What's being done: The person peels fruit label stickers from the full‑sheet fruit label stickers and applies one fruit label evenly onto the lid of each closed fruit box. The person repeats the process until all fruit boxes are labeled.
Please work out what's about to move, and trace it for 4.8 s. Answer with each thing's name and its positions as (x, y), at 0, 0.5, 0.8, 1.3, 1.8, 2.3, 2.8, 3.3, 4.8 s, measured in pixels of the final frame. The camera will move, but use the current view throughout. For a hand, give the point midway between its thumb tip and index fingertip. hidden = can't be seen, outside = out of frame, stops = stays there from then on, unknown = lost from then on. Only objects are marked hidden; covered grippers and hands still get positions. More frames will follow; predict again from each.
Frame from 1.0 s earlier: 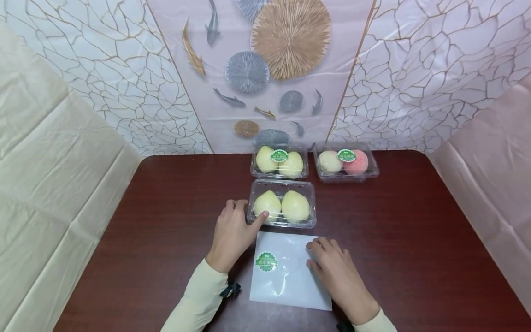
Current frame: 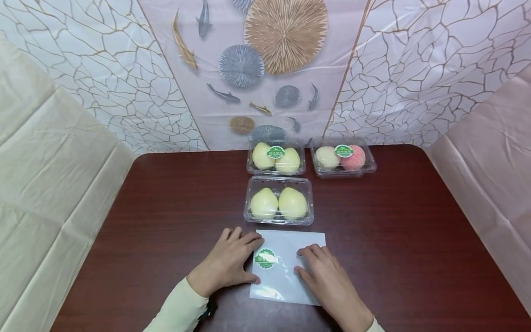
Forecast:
white glossy sticker backing sheet: (290, 267) (289, 260) (288, 256) (289, 260) (291, 256) (293, 254) (296, 258) (297, 257) (297, 253)
round green and white fruit label sticker: (265, 258) (272, 250) (270, 245) (271, 247) (274, 250) (276, 249) (278, 252) (281, 253) (280, 248)
left hand: (268, 259) (272, 249) (269, 244) (270, 247) (272, 248) (273, 246) (272, 240) stops
right hand: (302, 261) (293, 254) (290, 250) (285, 245) (282, 245) (289, 247) (290, 250) (290, 252) (284, 256)

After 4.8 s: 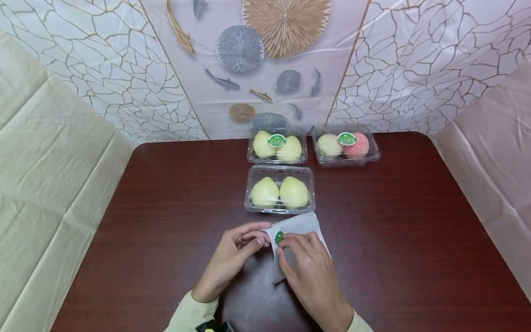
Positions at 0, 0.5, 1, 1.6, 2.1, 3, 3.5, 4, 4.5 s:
white glossy sticker backing sheet: (298, 244) (300, 242) (301, 241) (302, 241) (299, 243) (293, 244) (284, 247) stops
round green and white fruit label sticker: (281, 239) (282, 238) (283, 237) (283, 237) (281, 236) (286, 234) (293, 225) (286, 226) (277, 223)
left hand: (272, 231) (263, 228) (266, 234) (275, 237) (277, 234) (272, 236) (260, 236) (281, 229) (283, 229)
right hand: (285, 247) (289, 245) (291, 243) (291, 241) (289, 242) (297, 234) (311, 226) (305, 226) (289, 234)

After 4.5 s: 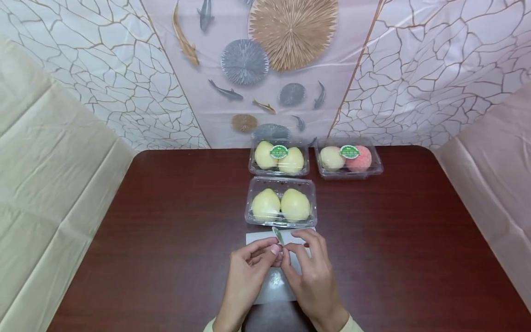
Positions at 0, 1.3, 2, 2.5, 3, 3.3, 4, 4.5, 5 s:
round green and white fruit label sticker: (279, 237) (279, 244) (285, 234) (284, 220) (287, 203) (283, 198) stops
left hand: (284, 243) (276, 246) (284, 232) (282, 219) (285, 203) (280, 199) (278, 198) (280, 195) (286, 204)
right hand: (291, 249) (293, 243) (301, 236) (300, 221) (303, 202) (300, 198) (299, 199) (298, 196) (292, 202)

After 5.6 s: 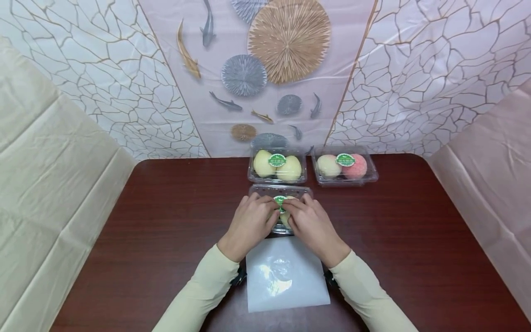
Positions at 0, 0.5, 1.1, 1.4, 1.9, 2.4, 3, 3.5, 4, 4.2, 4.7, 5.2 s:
left hand: (284, 210) (283, 210) (284, 204) (284, 213) (283, 214) (283, 209) (266, 192) (260, 202) stops
right hand: (291, 208) (289, 206) (291, 211) (292, 215) (293, 214) (294, 212) (308, 200) (312, 207) (311, 210) (310, 210) (308, 206) (308, 205)

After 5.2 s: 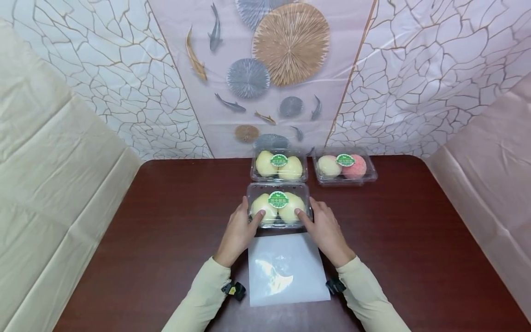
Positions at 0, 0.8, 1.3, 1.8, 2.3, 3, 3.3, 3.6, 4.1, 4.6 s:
clear plastic box with two yellow pears: (279, 206) (273, 204) (269, 208) (265, 209) (261, 209) (248, 205) (236, 201) (225, 195) (217, 187) (224, 176)
round green and white fruit label sticker: (278, 199) (272, 199) (267, 203) (264, 203) (258, 204) (244, 199) (233, 196) (221, 190) (214, 181) (219, 171)
left hand: (259, 202) (254, 202) (249, 204) (244, 203) (256, 210) (241, 207) (229, 203) (217, 197) (210, 187) (217, 177)
right hand: (309, 204) (302, 204) (298, 208) (294, 209) (293, 207) (277, 204) (264, 203) (251, 195) (245, 186) (241, 189)

